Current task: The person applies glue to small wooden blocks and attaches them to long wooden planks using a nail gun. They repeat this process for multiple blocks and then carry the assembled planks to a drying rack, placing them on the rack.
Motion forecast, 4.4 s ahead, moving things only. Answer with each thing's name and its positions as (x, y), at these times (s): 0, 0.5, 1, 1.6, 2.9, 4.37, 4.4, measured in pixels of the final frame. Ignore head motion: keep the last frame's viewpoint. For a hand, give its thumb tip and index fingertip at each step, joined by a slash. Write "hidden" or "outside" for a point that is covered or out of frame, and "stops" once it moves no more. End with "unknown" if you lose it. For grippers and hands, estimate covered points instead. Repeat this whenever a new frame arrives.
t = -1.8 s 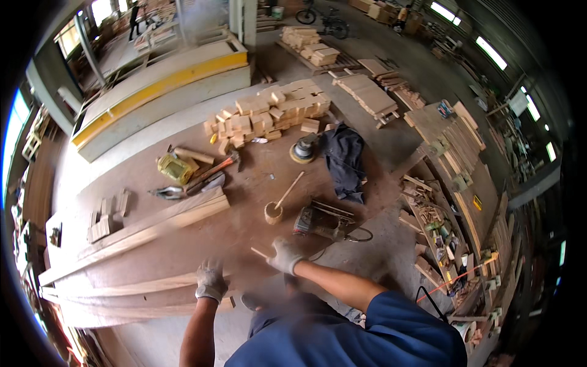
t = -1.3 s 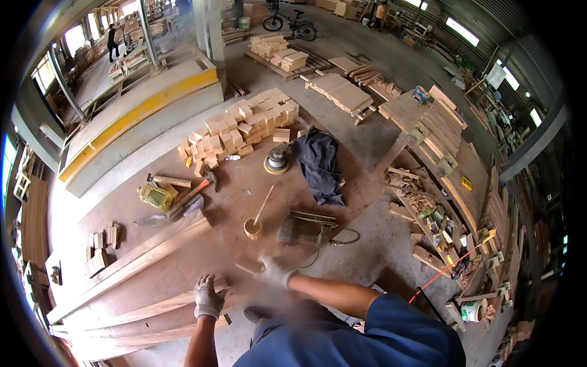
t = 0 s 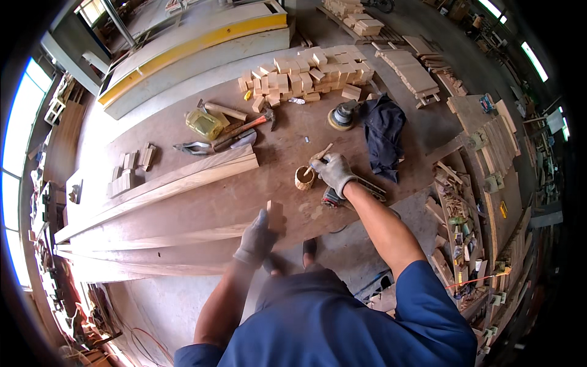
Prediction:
small wooden block: (274, 215) (279, 204) (281, 203) (285, 199) (286, 200) (281, 202) (281, 202)
wooden glue stick: (318, 159) (333, 162) (330, 160) (337, 166) (325, 186) (337, 181) (338, 180)
left hand: (261, 211)/(278, 210) (270, 202)/(282, 200) (273, 203)/(283, 199) (271, 197)/(287, 195) (272, 195)/(288, 193) (287, 209)/(290, 200) (286, 209)/(290, 199)
right hand: (312, 163)/(315, 164) (335, 157)/(332, 160) (331, 154)/(330, 158) (342, 157)/(340, 162) (334, 181)/(329, 183) (348, 172)/(341, 173) (349, 171)/(341, 173)

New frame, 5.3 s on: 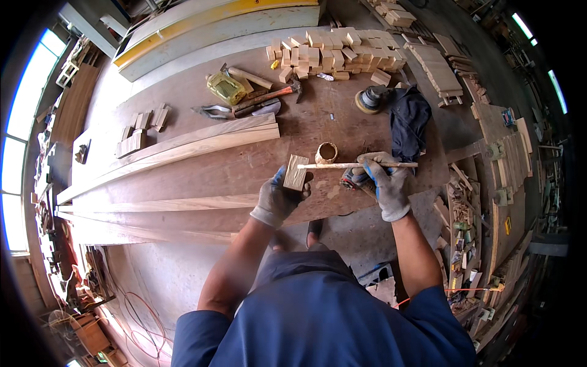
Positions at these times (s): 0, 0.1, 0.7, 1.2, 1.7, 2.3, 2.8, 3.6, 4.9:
small wooden block: (296, 172) (296, 173) (291, 165) (290, 164) (291, 164) (271, 171) (246, 198) (267, 200) (270, 220)
wooden glue stick: (356, 165) (358, 160) (349, 191) (342, 207) (342, 192) (361, 147) (354, 148) stops
long wooden plank: (165, 205) (165, 205) (165, 205) (165, 205) (165, 205) (165, 205) (165, 205) (178, 198) (186, 208)
left hand: (282, 166)/(299, 165) (283, 166)/(300, 166) (276, 162)/(293, 160) (275, 161)/(294, 158) (275, 162)/(293, 158) (254, 167)/(272, 163) (248, 205)/(245, 188) (261, 207)/(265, 190) (269, 228)/(270, 208)
right hand: (367, 158)/(362, 159) (368, 156)/(363, 156) (357, 194)/(354, 192) (348, 213)/(342, 210) (350, 201)/(342, 197) (360, 144)/(359, 144) (334, 178)/(337, 183) (317, 212)/(322, 208) (370, 198)/(379, 176)

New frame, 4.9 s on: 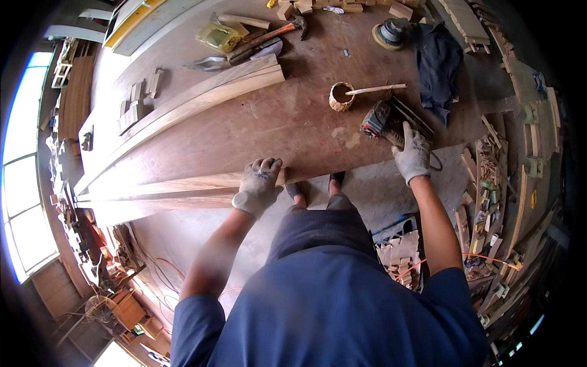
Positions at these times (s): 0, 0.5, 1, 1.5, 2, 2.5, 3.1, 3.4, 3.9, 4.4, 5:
pneumatic nail gun: (386, 122) (386, 123) (341, 171) (315, 180) (313, 179) (313, 179) (312, 171) (260, 164) (198, 172) (196, 176) (197, 177)
long wooden plank: (170, 186) (172, 185) (170, 185) (165, 186) (164, 187) (163, 187) (158, 194) (142, 207) (140, 208) (150, 203) (156, 201)
left hand: (281, 184)/(280, 163) (277, 185)/(278, 165) (276, 183)/(278, 169) (277, 184)/(278, 168) (277, 183)/(279, 169) (277, 183)/(279, 168) (280, 181)/(279, 170) (285, 172)/(282, 165) (303, 170)/(298, 161) (307, 171)/(304, 165) (306, 157)/(303, 140)
right hand: (396, 148)/(406, 123) (393, 143)/(397, 119) (344, 190)/(340, 182) (326, 187)/(328, 178) (323, 185)/(327, 178) (322, 187)/(325, 179) (330, 183)/(330, 172) (307, 164)/(308, 153) (260, 165)/(265, 156) (247, 171)/(260, 162) (239, 173)/(258, 160)

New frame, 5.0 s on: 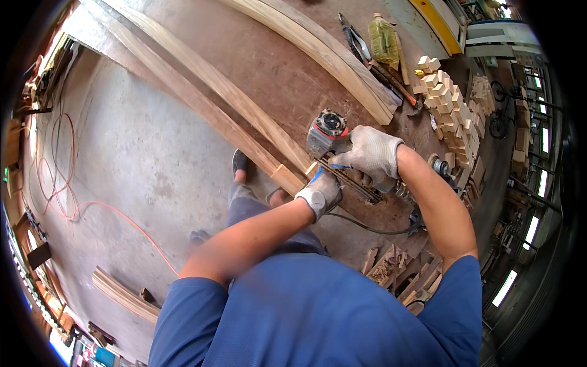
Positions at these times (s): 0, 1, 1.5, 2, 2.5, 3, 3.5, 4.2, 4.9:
small wooden block: (312, 170) (313, 170) (313, 170) (310, 167) (316, 166) (322, 164) (315, 162) (331, 168) (331, 168)
pneumatic nail gun: (330, 137) (316, 136) (313, 137) (360, 137) (398, 217) (400, 202) (400, 221) stops
long wooden plank: (211, 78) (209, 75) (208, 75) (203, 66) (203, 64) (192, 41) (182, 44) (164, 29) (137, 15)
long wooden plank: (193, 97) (193, 97) (193, 97) (193, 97) (193, 97) (193, 97) (193, 97) (193, 97) (123, 40)
left hand: (338, 182)/(347, 168) (340, 181)/(347, 166) (338, 182)/(346, 166) (331, 190)/(330, 184) (314, 177)/(314, 172) (308, 155)/(313, 151) (298, 153)/(309, 146) (182, 171)/(182, 155) (158, 121)/(158, 114)
right hand: (335, 164)/(346, 166) (326, 160)/(344, 156) (328, 160)/(344, 154) (357, 167)/(361, 167) (386, 228)/(391, 228) (384, 208)/(399, 203) (373, 210)/(391, 200) (234, 160)/(256, 127) (205, 116)/(226, 68)

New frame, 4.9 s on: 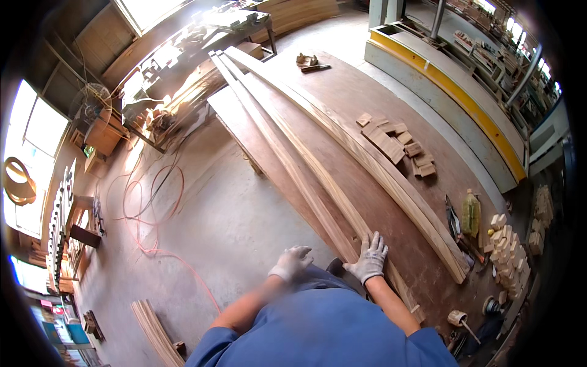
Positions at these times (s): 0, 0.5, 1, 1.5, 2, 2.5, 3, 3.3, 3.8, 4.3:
small wooden block: (418, 314) (419, 313) (411, 299) (412, 311) (416, 340) hidden hidden hidden hidden hidden
long wooden plank: (318, 171) (303, 149) (295, 139) (289, 140) (284, 152) (277, 148) (260, 121) (241, 143) (263, 207) (145, 244)
long wooden plank: (305, 189) (290, 153) (276, 135) (276, 135) (273, 147) (262, 139) (240, 116) (218, 142) (231, 211) (122, 254)
left hand: (311, 258)/(309, 250) (302, 189)/(300, 177) (301, 157)/(314, 147) (300, 170)/(309, 162) (310, 214)/(324, 198) (262, 155)/(273, 163) (266, 134)/(272, 135) (241, 152)/(251, 151) (190, 231)/(199, 225) (139, 266)/(147, 260)
right hand: (346, 266)/(369, 234) (353, 254)/(379, 228) (331, 227)/(359, 201) (332, 237)/(355, 214) (332, 265)/(355, 244) (331, 266)/(358, 248) (374, 271)/(398, 236) (407, 247)/(416, 208) (362, 223)/(348, 187) (203, 219)/(182, 197)

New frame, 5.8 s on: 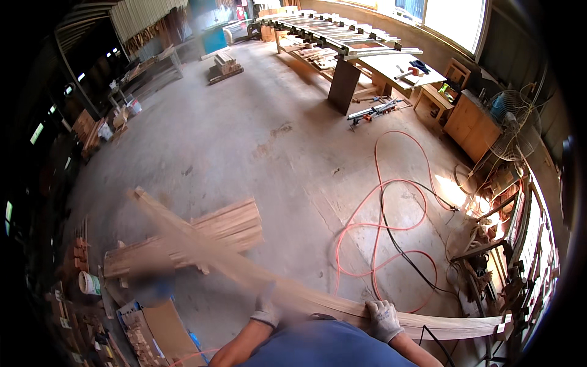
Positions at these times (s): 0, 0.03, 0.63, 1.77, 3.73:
long wooden plank: (307, 295) (305, 289) (308, 167) (289, 70) (303, 26)
long wooden plank: (303, 306) (300, 300) (305, 173) (286, 72) (299, 27)
left hand: (272, 283)/(276, 279) (271, 277)/(274, 273) (270, 164)/(276, 167) (266, 70)/(269, 75) (303, 27)/(306, 29)
right hand: (358, 329)/(368, 305) (357, 323)/(366, 298) (347, 182)/(350, 165) (306, 71)/(309, 67) (314, 34)/(319, 29)

